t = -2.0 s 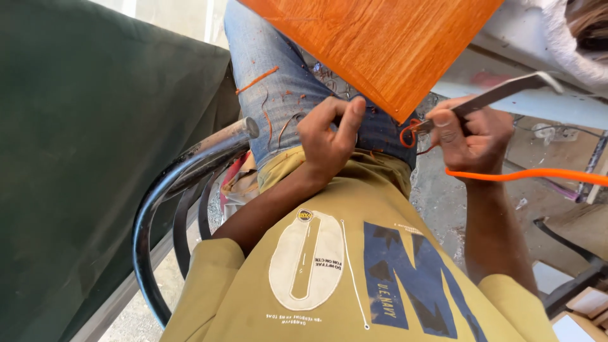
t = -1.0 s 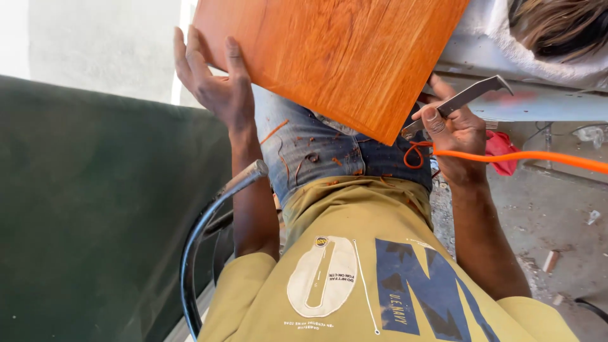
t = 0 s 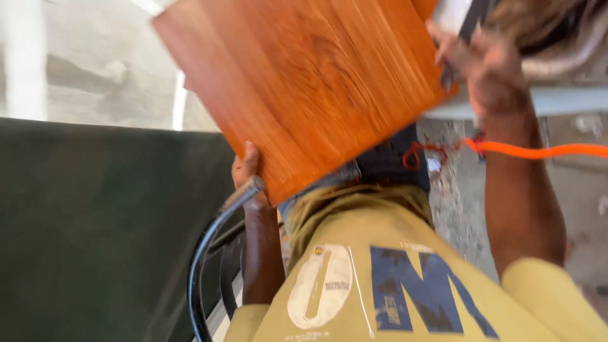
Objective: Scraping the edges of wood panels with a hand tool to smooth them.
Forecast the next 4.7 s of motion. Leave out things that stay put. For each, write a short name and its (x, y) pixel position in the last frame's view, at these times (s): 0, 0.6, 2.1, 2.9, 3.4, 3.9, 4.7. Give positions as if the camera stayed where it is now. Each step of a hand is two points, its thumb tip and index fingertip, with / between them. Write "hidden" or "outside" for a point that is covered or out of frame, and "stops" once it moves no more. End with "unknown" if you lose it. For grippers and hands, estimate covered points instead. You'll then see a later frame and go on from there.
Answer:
orange-brown wood panel: (304, 71) (277, 54) (271, 71) (268, 75) (268, 81) (274, 79) (280, 86)
flat metal scraper with bent tip: (467, 33) (449, 4) (428, 29) (433, 14) (424, 22) (416, 28) (382, 66)
left hand: (249, 145)/(256, 128) (249, 128)/(245, 116) stops
right hand: (448, 36)/(444, 54) outside/(463, 15) (437, 2)/(436, 28) outside (447, 2)/(444, 19) (414, 11)/(411, 31) (352, 87)/(351, 99)

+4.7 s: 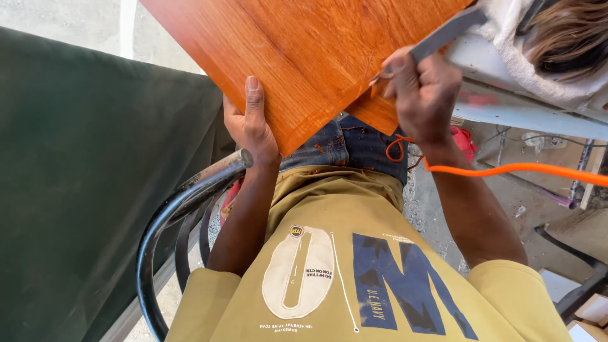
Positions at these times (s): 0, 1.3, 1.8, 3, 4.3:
flat metal scraper with bent tip: (432, 43) outside (469, 4) (457, 10) (454, 22)
right hand: (391, 60)/(381, 74) outside/(499, 23) outside/(491, 26) outside/(467, 19) (423, 27)/(414, 42)

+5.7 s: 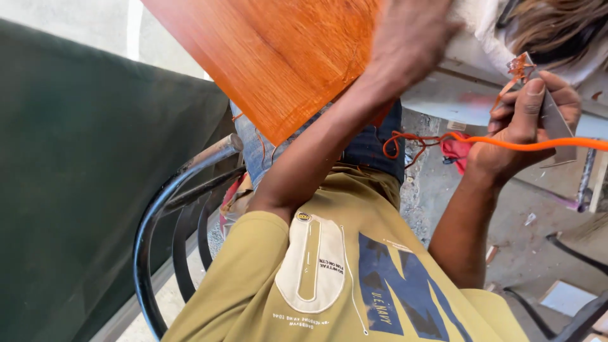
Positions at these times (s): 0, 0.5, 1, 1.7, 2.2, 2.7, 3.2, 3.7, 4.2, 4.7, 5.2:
orange-brown wood panel: (290, 36) (290, 36) (290, 36) (290, 36) (285, 22) (288, 44) (316, 42) (324, 50) (322, 46) (326, 53) (328, 55)
flat metal scraper with bent tip: (549, 109) (500, 108) (517, 79) hidden hidden (453, 4) (453, 10) (456, 8) (452, 18) (432, 47) (390, 99)
left hand: (452, 44)/(451, 43) (453, 93)/(451, 90) (441, 113)/(427, 105) (334, 147)/(327, 165) (283, 133)/(270, 152) (216, 109)/(250, 116) (264, 92)/(271, 76) (296, 90)/(278, 73) (297, 89)/(278, 73) (298, 89)/(280, 73) (299, 89)/(284, 73)
right hand: (542, 82)/(543, 82) (470, 93)/(466, 89) (489, 64)/(497, 60) outside outside (417, 9)/(415, 24) (422, 9)/(412, 30) (438, 4)/(436, 22) (424, 24)/(422, 38) (396, 62)/(393, 74) (361, 107)/(358, 119)

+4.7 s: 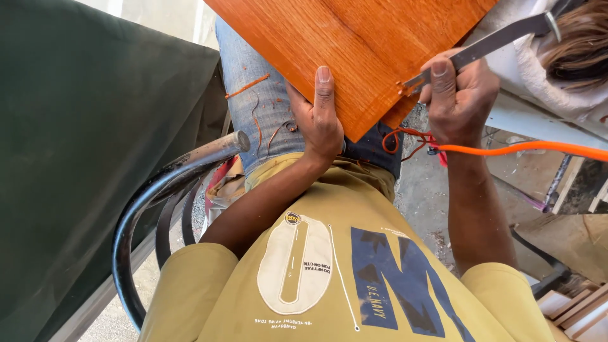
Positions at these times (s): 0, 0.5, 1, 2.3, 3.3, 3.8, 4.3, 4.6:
orange-brown wood panel: (356, 33) (359, 35) (360, 32) (355, 40) (365, 40) (371, 42) (368, 49) (369, 48)
flat metal scraper with bent tip: (483, 48) (428, 101) (507, 27) (475, 41) (423, 77) (446, 76) (459, 80) (451, 86)
right hand: (440, 59)/(428, 69) (396, 107)/(384, 117) (469, 29)/(455, 43) (427, 55)/(421, 63) (384, 89)/(380, 97) (404, 84)/(397, 90) (417, 88)/(409, 93) (412, 93)/(403, 96)

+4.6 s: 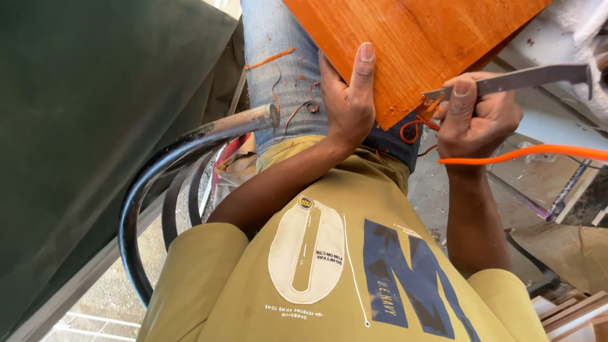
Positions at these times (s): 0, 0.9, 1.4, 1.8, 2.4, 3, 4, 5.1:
orange-brown wood panel: (413, 30) (410, 33) (416, 24) (416, 38) (415, 31) (415, 26) (431, 28) (431, 28)
flat metal scraper with bent tip: (508, 81) (504, 68) (522, 61) (570, 26) (567, 27) (556, 41) (523, 108) (500, 102)
left hand: (365, 51)/(348, 30) (364, 52)/(342, 26) (366, 52)/(347, 28) (364, 56)/(344, 30) (365, 53)/(344, 25) (365, 54)/(345, 27) (392, 116)/(376, 92) (396, 109)/(382, 96)
right hand: (463, 85)/(447, 87) (453, 73)/(433, 86) (489, 59)/(461, 71) (540, 20)/(532, 39) (542, 23)/(520, 40) (504, 43)/(484, 62) (466, 97)/(469, 97) (464, 102)/(450, 102)

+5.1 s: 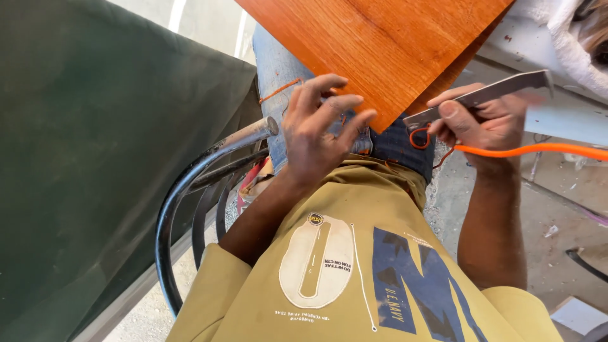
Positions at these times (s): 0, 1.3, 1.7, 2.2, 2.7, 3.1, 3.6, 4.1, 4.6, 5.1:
orange-brown wood panel: (375, 32) (379, 50) (381, 48) (385, 49) (388, 50) (384, 49) (387, 36) outside outside outside
flat metal scraper with bent tip: (480, 97) (461, 87) (442, 85) (438, 88) (437, 91) (444, 78) (477, 90) (452, 103) (508, 110) (540, 93)
left hand: (376, 114)/(361, 104) (351, 118)/(362, 117) (358, 123)/(360, 118) (358, 121)/(362, 117) (357, 121)/(361, 117) (358, 120)/(363, 117) (377, 145)/(392, 144) outside (187, 59)/(209, 79) (269, 50)/(274, 50)
right hand: (444, 101)/(434, 103) (420, 95)/(411, 106) (402, 96)/(399, 103) (400, 101)/(400, 104) (399, 105)/(399, 107) (402, 97)/(402, 104) (440, 99)/(437, 110) (432, 115)/(429, 142) (490, 118)/(481, 139) (522, 96)/(507, 122)

